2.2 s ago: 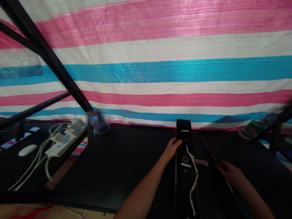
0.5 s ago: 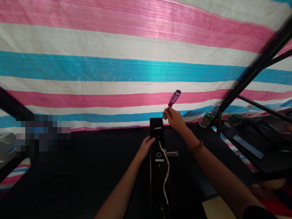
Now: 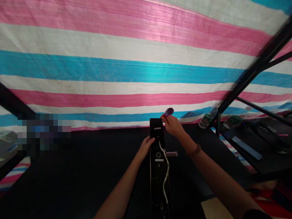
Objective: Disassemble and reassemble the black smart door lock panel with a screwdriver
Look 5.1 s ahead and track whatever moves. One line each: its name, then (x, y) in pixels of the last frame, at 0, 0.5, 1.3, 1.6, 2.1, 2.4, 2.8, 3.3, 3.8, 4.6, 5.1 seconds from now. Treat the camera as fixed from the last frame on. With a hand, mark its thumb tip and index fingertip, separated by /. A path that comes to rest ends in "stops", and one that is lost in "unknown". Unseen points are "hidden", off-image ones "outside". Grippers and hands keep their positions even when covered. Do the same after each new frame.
screwdriver with purple and red handle: (166, 114) (173, 107) (178, 121) (180, 116) (166, 103) (167, 102) (167, 103) (168, 102) (168, 103) (167, 105) (167, 105)
right hand: (162, 116)/(161, 119) (165, 112)/(164, 116) (169, 120)/(164, 121) (169, 117)/(165, 120) (161, 110)/(161, 111) (162, 109)/(161, 109) (163, 108)/(164, 108) (165, 107)/(164, 106) (165, 107)/(163, 106) (163, 108)/(163, 109) (162, 108)/(163, 109)

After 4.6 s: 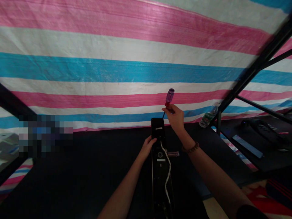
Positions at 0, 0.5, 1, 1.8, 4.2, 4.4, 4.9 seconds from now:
screwdriver with purple and red handle: (167, 104) (167, 105) (166, 104) (176, 103) (191, 152) (191, 152) hidden
black lock back plate: (161, 167) (161, 167) (161, 167) (161, 167) (260, 181) (226, 186) (192, 168)
small brass-coloured metal plate: hidden hidden hidden hidden (163, 160) (158, 167) (134, 183)
left hand: (156, 138)/(158, 137) (156, 138)/(157, 137) (156, 138)/(157, 137) (156, 137)/(156, 133) (161, 155)/(162, 151) (153, 164)/(154, 158) (133, 179)/(133, 173)
right hand: (163, 108)/(164, 108) (163, 108)/(164, 109) (163, 108)/(163, 109) (171, 107)/(170, 106) (253, 158)/(236, 149) (202, 146)/(197, 147) (180, 142)/(177, 141)

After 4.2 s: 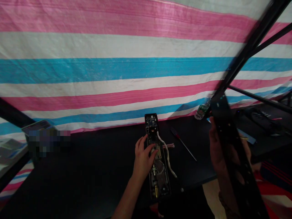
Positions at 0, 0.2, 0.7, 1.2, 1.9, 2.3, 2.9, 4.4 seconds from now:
black lock back plate: (236, 159) (209, 169) (184, 157) (188, 157) stops
small brass-coloured metal plate: (157, 152) (151, 159) (131, 176) stops
small metal ring bushing: hidden hidden (155, 148) (156, 147) (118, 164) (117, 166) stops
white connector cable: (167, 154) (167, 154) (167, 154) (167, 154) (167, 154) (171, 154) (172, 153) (174, 156)
left hand: (155, 148)/(157, 145) (147, 157)/(148, 151) (131, 173)/(130, 168) (157, 148)/(158, 144) (121, 164)/(118, 161) (147, 167)/(147, 158) (159, 174)/(157, 160) (159, 174)/(154, 160)
right hand: (235, 141)/(221, 135) (193, 136)/(189, 137) (175, 135)/(173, 135) (181, 135)/(178, 135) (154, 131)/(154, 125) (155, 130)/(155, 127) (157, 125)/(154, 123) (147, 127)/(145, 128)

